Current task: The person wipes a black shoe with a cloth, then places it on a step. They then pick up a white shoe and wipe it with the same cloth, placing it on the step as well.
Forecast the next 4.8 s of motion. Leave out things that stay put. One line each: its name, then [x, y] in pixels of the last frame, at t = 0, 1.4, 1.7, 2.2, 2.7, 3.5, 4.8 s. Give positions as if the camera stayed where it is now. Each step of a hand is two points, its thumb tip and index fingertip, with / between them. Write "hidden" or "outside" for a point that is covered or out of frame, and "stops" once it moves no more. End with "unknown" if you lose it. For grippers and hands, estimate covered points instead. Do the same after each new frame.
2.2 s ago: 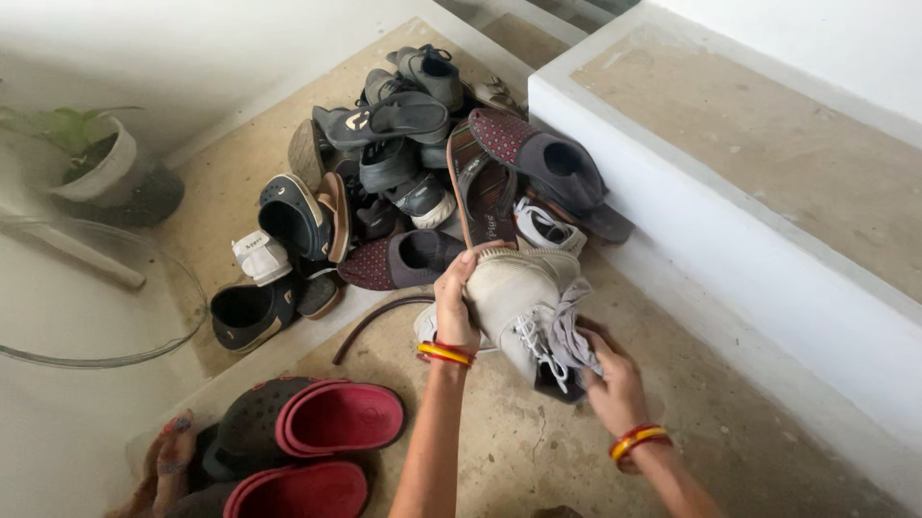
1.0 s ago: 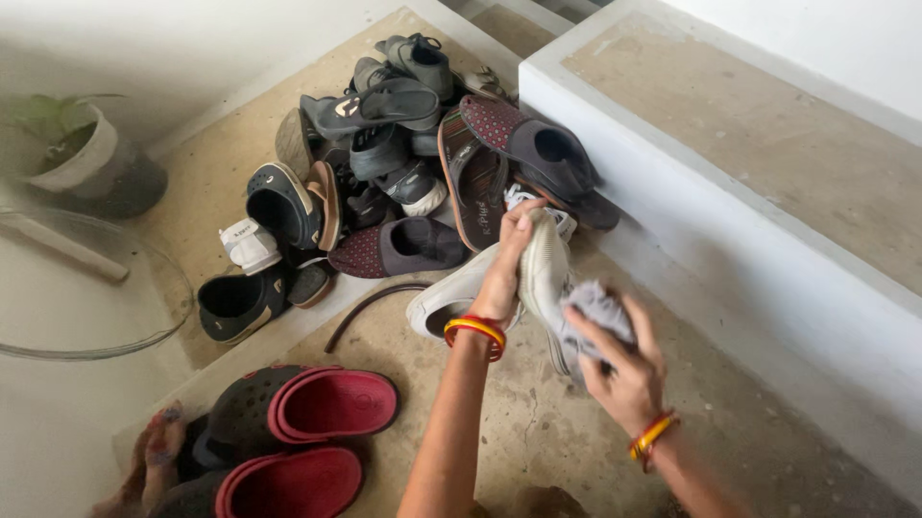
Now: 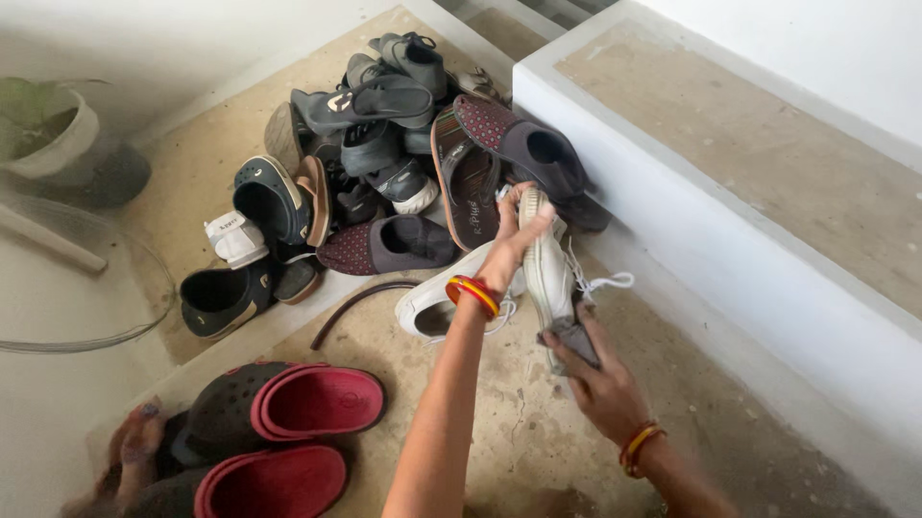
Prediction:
white lace-up sneaker: [549, 276] [514, 257] [518, 259] [649, 221] [720, 147] [725, 154] [680, 170]
grey cloth: [573, 342] [546, 234] [556, 307] [682, 240] [848, 124] [665, 218] [652, 146]
left hand: [546, 213]/[527, 190] [504, 230]/[502, 192] [496, 233]/[493, 192] [658, 164]/[644, 98] [678, 218]/[644, 158] [659, 215]/[632, 171] [662, 200]/[624, 177]
right hand: [570, 365]/[542, 335] [558, 269]/[555, 214] [557, 338]/[543, 279] [694, 219]/[715, 195] [839, 136]/[905, 112] [672, 233]/[685, 197] [672, 133]/[641, 141]

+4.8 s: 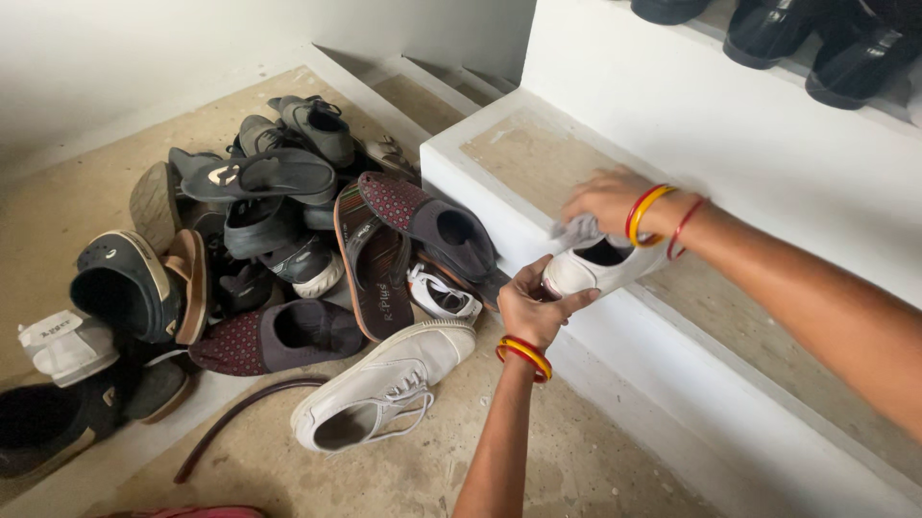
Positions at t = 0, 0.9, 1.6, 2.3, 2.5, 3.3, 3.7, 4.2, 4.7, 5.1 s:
white lace-up sneaker: [608, 260] [648, 248] [655, 243] [655, 240] [654, 237] [683, 261] [680, 278] [725, 250] [683, 249] [686, 241]
grey cloth: [579, 230] [773, 218] [688, 197] [652, 254] [635, 263] [721, 177] [669, 217] [634, 243] [660, 223] [695, 184]
left hand: [593, 291]/[555, 261] [601, 293]/[565, 262] [604, 291]/[564, 261] [602, 292]/[563, 267] [599, 291]/[562, 260] [607, 310]/[600, 260] [600, 316]/[608, 267] [619, 302]/[614, 262] [626, 311]/[588, 277] [628, 299]/[581, 282]
right hand: [597, 220]/[569, 224] [773, 237]/[782, 205] [693, 206]/[678, 185] [640, 299]/[641, 253] [646, 307]/[646, 264] [734, 197]/[731, 159] [706, 231]/[667, 217] [662, 280]/[621, 259] [667, 272]/[644, 240] [706, 199]/[690, 168]

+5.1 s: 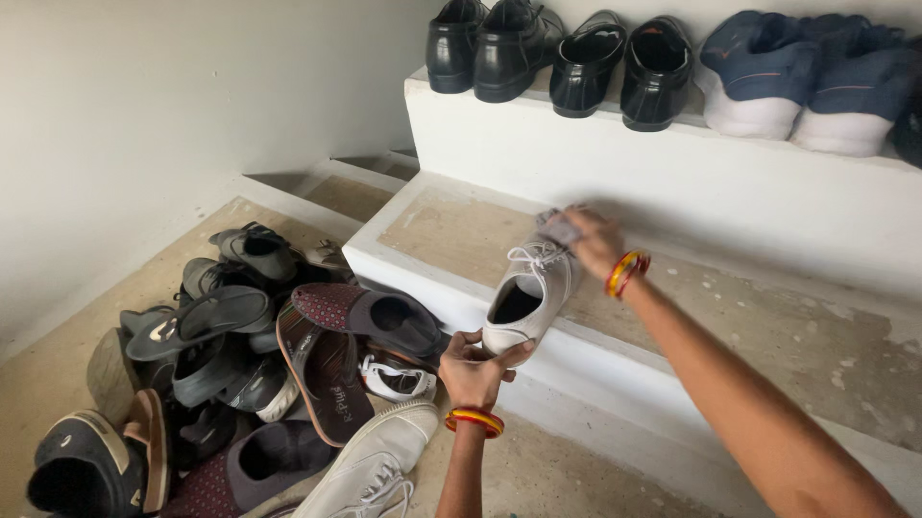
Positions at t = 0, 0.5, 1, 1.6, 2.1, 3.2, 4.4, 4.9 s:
white lace-up sneaker: [533, 288] [540, 279] [565, 286] [552, 273] [521, 293] [521, 293] [521, 293] [498, 262]
grey cloth: [559, 226] [596, 233] [603, 288] [567, 328] [529, 325] [525, 366] [503, 393] [517, 304]
left hand: [528, 342]/[491, 337] [544, 336]/[503, 339] [534, 327]/[527, 343] [523, 342]/[522, 334] [462, 346]/[517, 338] [444, 375]/[504, 361] [460, 372]/[488, 353] [533, 301]/[499, 280]
right hand: [573, 235]/[549, 215] [596, 267]/[585, 234] [603, 317]/[600, 286] [571, 376]/[547, 358] [556, 371]/[516, 349] [534, 382]/[527, 388] [519, 439]/[496, 370] [561, 287]/[532, 253]

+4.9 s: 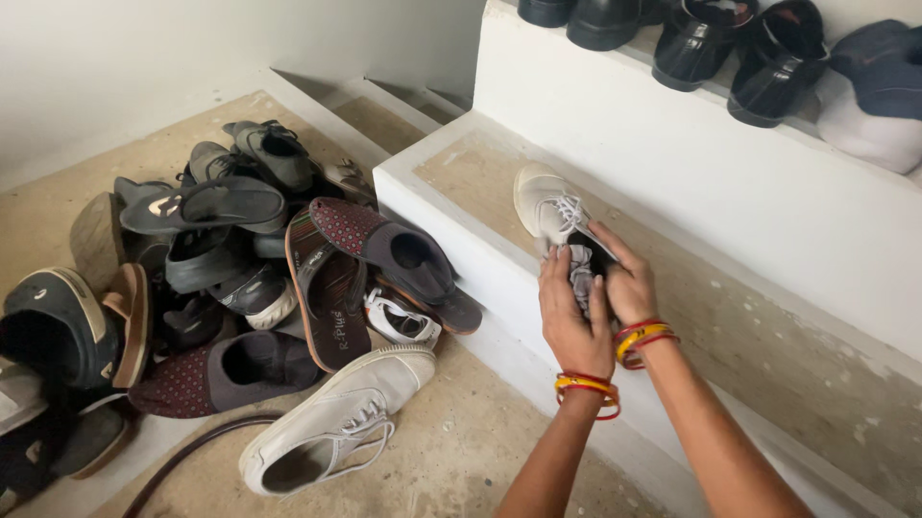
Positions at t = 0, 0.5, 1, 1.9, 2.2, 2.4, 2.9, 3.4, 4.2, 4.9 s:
white lace-up sneaker: [562, 227] [578, 245] [576, 248] [588, 251] [602, 250] [603, 230] [608, 226] [604, 225] [616, 238] [621, 234]
grey cloth: [579, 276] [561, 229] [554, 184] [636, 347] [722, 338] [710, 311] [636, 202] [648, 257] [665, 302] [645, 296]
left hand: [599, 278]/[565, 246] [565, 217]/[558, 200] [573, 195]/[563, 174] [653, 377]/[627, 337] [729, 332]/[701, 279] [632, 294]/[604, 273] [612, 283]/[590, 247] [610, 284]/[592, 261] [601, 275]/[585, 253] [582, 280]/[576, 255]
right hand: [613, 272]/[592, 228] [615, 278]/[597, 231] [619, 277]/[600, 232] [660, 263]/[632, 249] [750, 324]/[708, 300] [746, 295]/[724, 284] [633, 209]/[636, 203] [627, 253]/[632, 236] [643, 285]/[645, 283] [625, 286]/[647, 272]

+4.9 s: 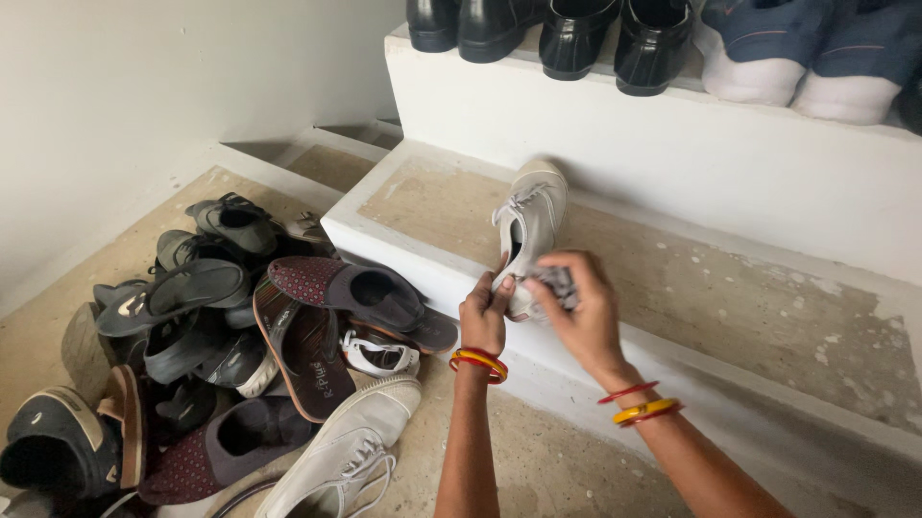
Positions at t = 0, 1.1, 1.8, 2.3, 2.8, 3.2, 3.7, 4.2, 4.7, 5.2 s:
white lace-up sneaker: [529, 230] [539, 257] [516, 246] [523, 234] [513, 251] [505, 246] [508, 250] [528, 251] [522, 256] [525, 247]
grey cloth: [555, 285] [595, 310] [550, 223] [562, 186] [539, 264] [541, 183] [500, 252] [567, 162] [525, 221] [605, 161]
left hand: [509, 281]/[503, 257] [513, 288]/[505, 269] [536, 292]/[491, 229] [542, 281]/[492, 232] [519, 285]/[486, 235] [540, 282]/[486, 234] [511, 270]/[481, 227] [521, 271]/[518, 226] [529, 280]/[523, 246] [524, 275]/[521, 237]
right hand: [535, 280]/[550, 263] [578, 275]/[579, 270] [538, 206]/[546, 202] [547, 171]/[558, 175] [516, 278]/[544, 257] [526, 178]/[546, 171] [503, 277]/[500, 256] [549, 167]/[568, 162] [507, 217]/[523, 217] [595, 160]/[594, 170]

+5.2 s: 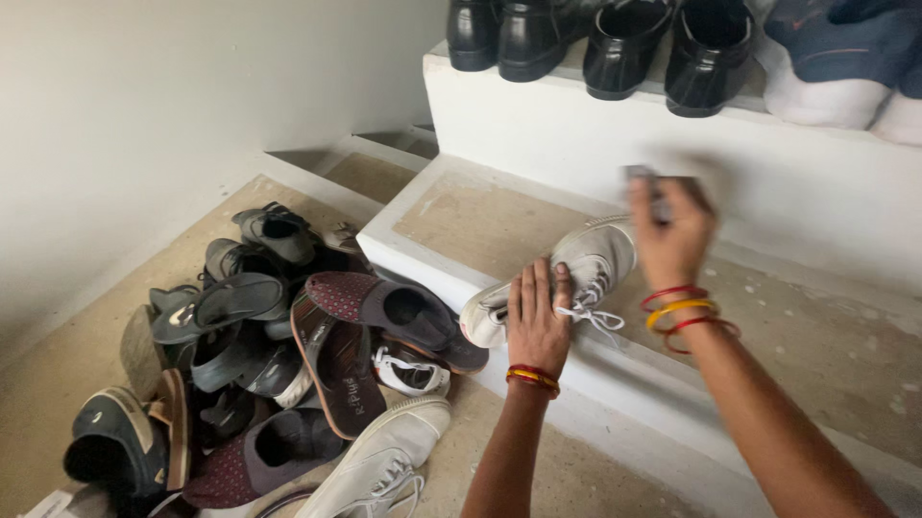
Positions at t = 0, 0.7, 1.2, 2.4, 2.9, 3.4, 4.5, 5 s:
white lace-up sneaker: [559, 281] [551, 307] [556, 308] [547, 310] [564, 300] [561, 290] [432, 274] [405, 262]
grey cloth: [648, 194] [591, 234] [576, 266] [581, 260] [631, 231] [663, 217] [519, 335] [590, 329]
left hand: [557, 307]/[556, 268] [567, 353]/[548, 284] [497, 322]/[477, 311] [508, 325]/[486, 315] [502, 326]/[489, 311] [498, 323]/[492, 324] [510, 284]/[532, 277] [510, 272]/[519, 264]
right hand: [637, 193]/[636, 202] [579, 232]/[599, 241] [551, 250]/[568, 264] [564, 261]/[589, 251] [619, 212]/[636, 217] [646, 199]/[651, 211] [503, 340]/[527, 320] [671, 278]/[596, 284]

